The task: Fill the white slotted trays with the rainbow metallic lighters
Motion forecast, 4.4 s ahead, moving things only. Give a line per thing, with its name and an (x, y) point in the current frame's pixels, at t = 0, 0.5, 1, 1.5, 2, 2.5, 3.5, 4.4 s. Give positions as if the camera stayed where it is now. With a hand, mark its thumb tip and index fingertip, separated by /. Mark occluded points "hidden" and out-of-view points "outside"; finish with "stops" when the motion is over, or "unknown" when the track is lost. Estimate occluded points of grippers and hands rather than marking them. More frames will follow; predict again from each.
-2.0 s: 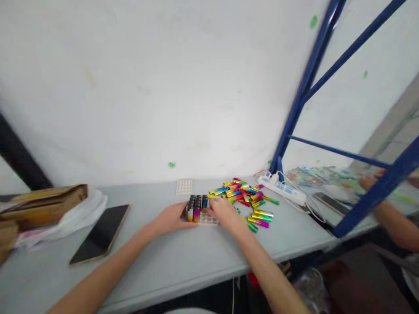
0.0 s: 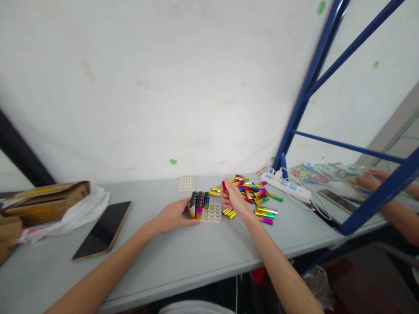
red and gold metallic lighter: (225, 188) (224, 192) (223, 190) (214, 193) (207, 203) (206, 200) (206, 204) (206, 204)
right hand: (222, 179)/(222, 190) (222, 183)/(226, 198) (223, 180)/(219, 194) (210, 196)/(211, 193) (204, 205)/(205, 201) (203, 208)/(207, 207) (241, 189)/(240, 191) (237, 206)/(237, 203)

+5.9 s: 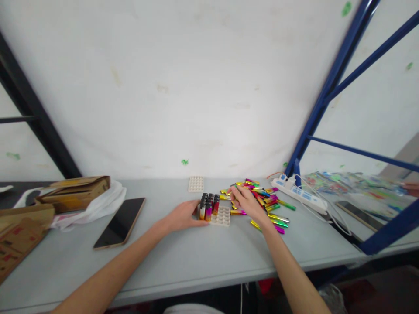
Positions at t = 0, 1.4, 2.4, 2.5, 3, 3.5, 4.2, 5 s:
green and gold metallic lighter: (233, 192) (235, 196) (215, 212) stops
blue and gold metallic lighter: hidden hidden hidden hidden hidden hidden (243, 188) (235, 194)
right hand: (230, 188)/(229, 196) (229, 193)/(233, 204) (214, 206)/(223, 215) (213, 208)/(222, 216) (213, 213)/(221, 218) (249, 196)/(247, 194) (242, 190)/(239, 188) (236, 181)/(233, 200)

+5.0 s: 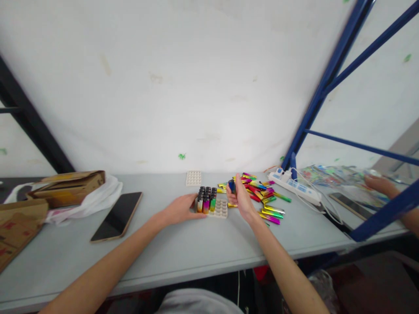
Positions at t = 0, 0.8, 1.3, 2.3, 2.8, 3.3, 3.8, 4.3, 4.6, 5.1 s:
blue and gold metallic lighter: (232, 187) (230, 190) (228, 185) (213, 207) stops
red and gold metallic lighter: hidden hidden hidden hidden hidden hidden (250, 194) (250, 193) (241, 184) (233, 188)
right hand: (233, 174)/(230, 193) (228, 179)/(231, 197) (227, 178)/(220, 188) (211, 206)/(214, 210) (210, 206)/(217, 210) (224, 203)/(228, 205) (255, 192)/(255, 193) (249, 189)/(248, 189) (238, 186)/(240, 183) (230, 176)/(236, 193)

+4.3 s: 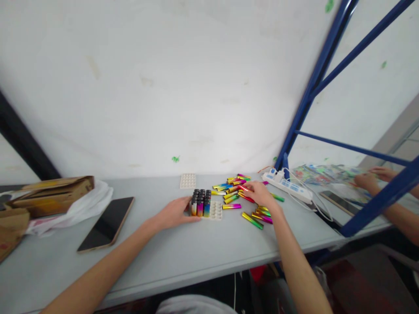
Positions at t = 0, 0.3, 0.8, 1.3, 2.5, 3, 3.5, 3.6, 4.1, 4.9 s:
red and gold metallic lighter: (245, 194) (235, 186) (228, 190) (225, 190) (215, 197) stops
magenta and gold metallic lighter: (232, 207) (232, 207) (232, 207) (232, 207) (232, 207) (232, 207) (230, 202) (231, 196) (231, 180) (227, 190)
right hand: (244, 190)/(243, 190) (233, 187)/(235, 185) (224, 178)/(230, 195) (223, 180)/(226, 196) (214, 196)/(214, 193) (222, 195)/(220, 193) (233, 204)/(232, 201) (231, 198)/(231, 195) (233, 174)/(228, 176) (219, 188)/(227, 197)

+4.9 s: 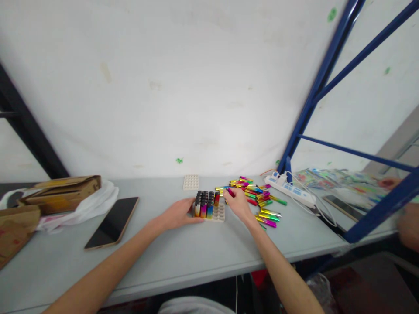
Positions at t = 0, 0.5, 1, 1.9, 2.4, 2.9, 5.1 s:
magenta and gold metallic lighter: (230, 192) (232, 191) (224, 188) (217, 201) stops
right hand: (223, 190)/(230, 199) (223, 189)/(230, 199) (221, 187)/(220, 195) (217, 200)/(221, 201) (219, 200)/(222, 204) (226, 193)/(224, 191) unknown

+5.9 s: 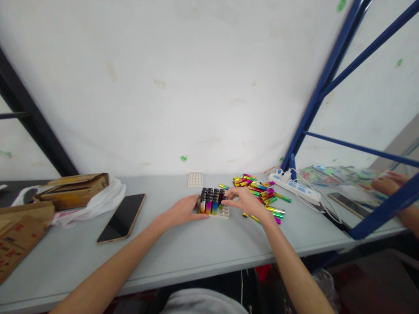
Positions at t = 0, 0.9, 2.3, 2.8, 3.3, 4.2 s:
green and gold metallic lighter: hidden (246, 206) (234, 189) (237, 189) (234, 184) (221, 205)
right hand: (222, 201)/(224, 201) (243, 202)/(248, 200) (228, 185)/(234, 196) (229, 186)/(236, 196) (231, 183)/(227, 190) (224, 210)/(229, 213)

